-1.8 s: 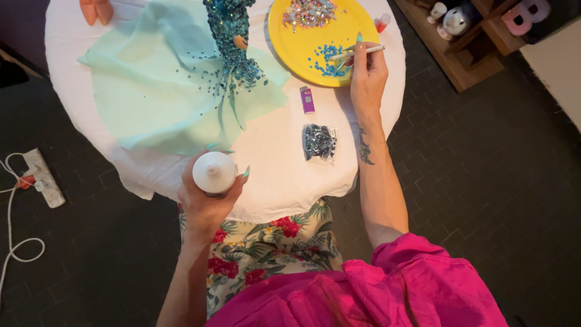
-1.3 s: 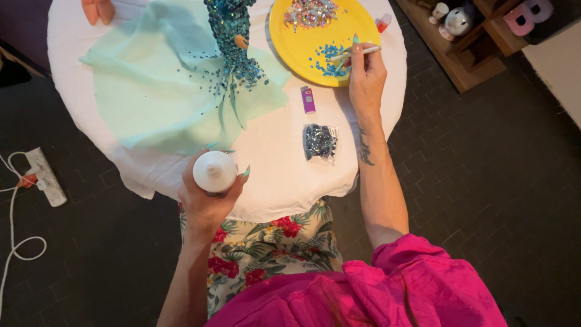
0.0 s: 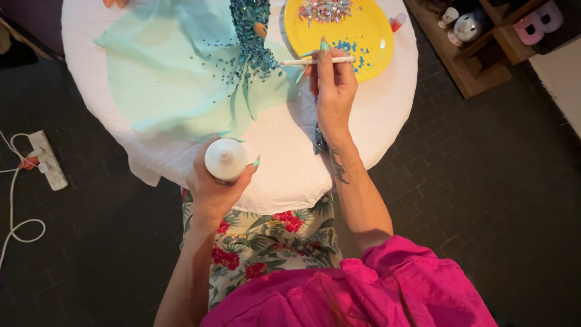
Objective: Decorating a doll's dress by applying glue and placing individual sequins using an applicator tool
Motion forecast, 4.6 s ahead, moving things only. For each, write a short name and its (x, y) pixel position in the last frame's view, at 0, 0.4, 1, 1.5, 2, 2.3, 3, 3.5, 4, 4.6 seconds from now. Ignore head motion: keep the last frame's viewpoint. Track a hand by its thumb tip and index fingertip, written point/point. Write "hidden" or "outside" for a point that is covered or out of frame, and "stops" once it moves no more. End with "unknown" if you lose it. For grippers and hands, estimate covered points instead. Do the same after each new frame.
white applicator pen: (318, 61) (315, 61) (314, 62) (325, 59) (388, 46) (384, 50) (382, 35) (373, 34) (376, 36) (326, 75)
right hand: (325, 54)/(316, 58) (323, 55)/(315, 59) (321, 57)/(314, 58) (332, 54)/(323, 55) (395, 38)/(386, 39) (390, 42)/(382, 44) (385, 28)/(379, 31) (374, 29)/(371, 31) (380, 30)/(374, 31) (333, 69)/(328, 67)

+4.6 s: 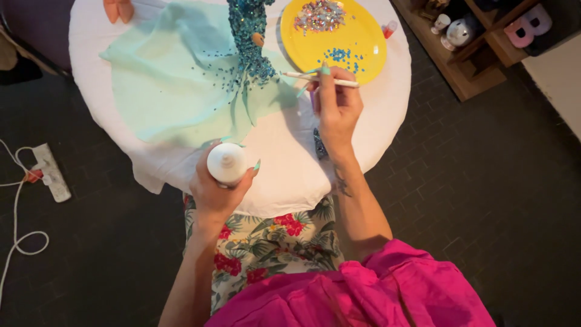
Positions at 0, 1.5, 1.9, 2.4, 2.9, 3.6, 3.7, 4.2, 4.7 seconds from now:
white applicator pen: (321, 79) (307, 82) (306, 82) (320, 83) (377, 123) (317, 208) (311, 204) (371, 151) (333, 181)
white glue bottle: (228, 163) (227, 164) (227, 163) (227, 163) (225, 158) (224, 152) stops
left hand: (253, 168)/(215, 146) (252, 169)/(214, 147) (253, 169)/(215, 146) (253, 169)/(214, 146) (256, 168)/(211, 141) (297, 213)/(297, 186) (300, 210)/(302, 188) (298, 207)/(302, 205) (318, 212)/(313, 178)
right hand: (328, 73)/(323, 71) (310, 79)/(305, 76) (309, 80)/(304, 77) (327, 81)/(321, 79) (391, 123)/(379, 119) (338, 200)/(322, 204) (337, 205)/(321, 204) (392, 157)/(376, 150) (353, 204)/(341, 181)

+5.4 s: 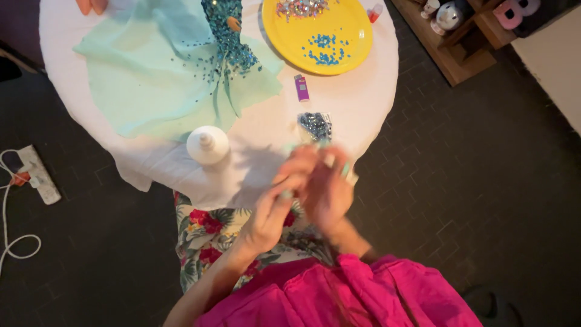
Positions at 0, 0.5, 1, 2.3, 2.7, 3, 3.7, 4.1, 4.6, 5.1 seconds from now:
white applicator pen: (329, 161) (386, 14) (363, 24) (363, 25) (362, 26) (366, 25) (363, 24) (363, 25) (353, 40) (293, 67)
left hand: (286, 191)/(302, 180) (227, 231)/(235, 248) (231, 249)/(233, 232) (232, 238)/(232, 222) stops
right hand: (342, 161)/(323, 153) (383, 10)/(380, 9) (365, 17)/(363, 16) (364, 20)/(361, 16) (362, 20)/(361, 14) (366, 20)/(362, 15) (363, 19)/(360, 15) (365, 19)/(361, 17) (354, 36)/(350, 32) (293, 63)/(291, 60)

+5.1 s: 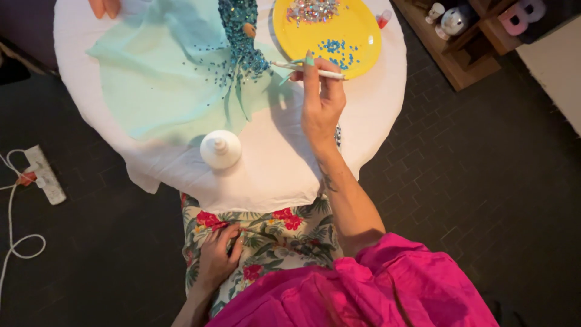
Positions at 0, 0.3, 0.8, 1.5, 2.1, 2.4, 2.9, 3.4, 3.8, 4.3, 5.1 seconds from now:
right hand: (310, 66)/(307, 63) (306, 67)/(304, 65) (299, 68)/(297, 67) stops

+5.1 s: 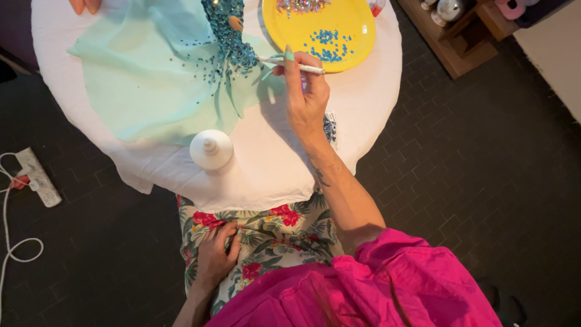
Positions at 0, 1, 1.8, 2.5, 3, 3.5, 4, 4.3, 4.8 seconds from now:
white applicator pen: (292, 65) (289, 62) (293, 62) (328, 112) (347, 112) (383, 98) (390, 23) (353, 16) (341, 27)
small clear bag of dark blue sequins: (330, 127) (330, 127) (330, 127) (316, 126) (335, 115) (363, 92) (368, 90) stops
left hand: (240, 236)/(237, 221) (239, 236)/(237, 222) (239, 236)/(237, 221) (239, 235)/(238, 220) (263, 229)/(265, 216) (220, 226)/(219, 216) (236, 253)/(229, 230) (236, 252)/(238, 236) (233, 245)/(236, 232)
right hand: (288, 64)/(285, 60) (287, 62)/(283, 57) (292, 62)/(289, 56) (301, 132)/(321, 102) (329, 120)/(342, 101) (365, 89)/(390, 74) (386, 21)/(378, 11) (353, 10)/(340, 10) (339, 23)/(336, 24)

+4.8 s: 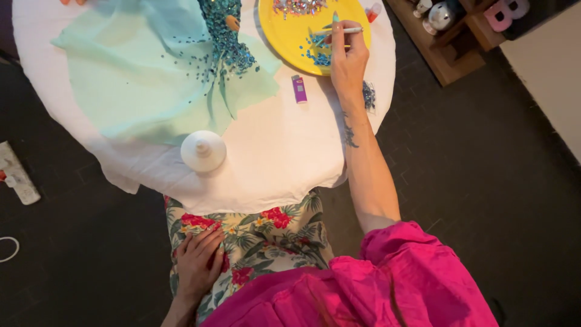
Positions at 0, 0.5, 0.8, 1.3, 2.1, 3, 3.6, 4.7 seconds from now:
white applicator pen: (338, 32) (337, 35) (334, 35) (338, 51) (251, 94) (309, 90) (334, 36) (338, 42)
right hand: (336, 27)/(333, 29) (333, 30)/(330, 32) (331, 31)/(327, 34) (338, 47)/(330, 46) (245, 96)/(245, 87) (307, 75)/(295, 69) (332, 29)/(327, 34) (336, 33)/(331, 37)

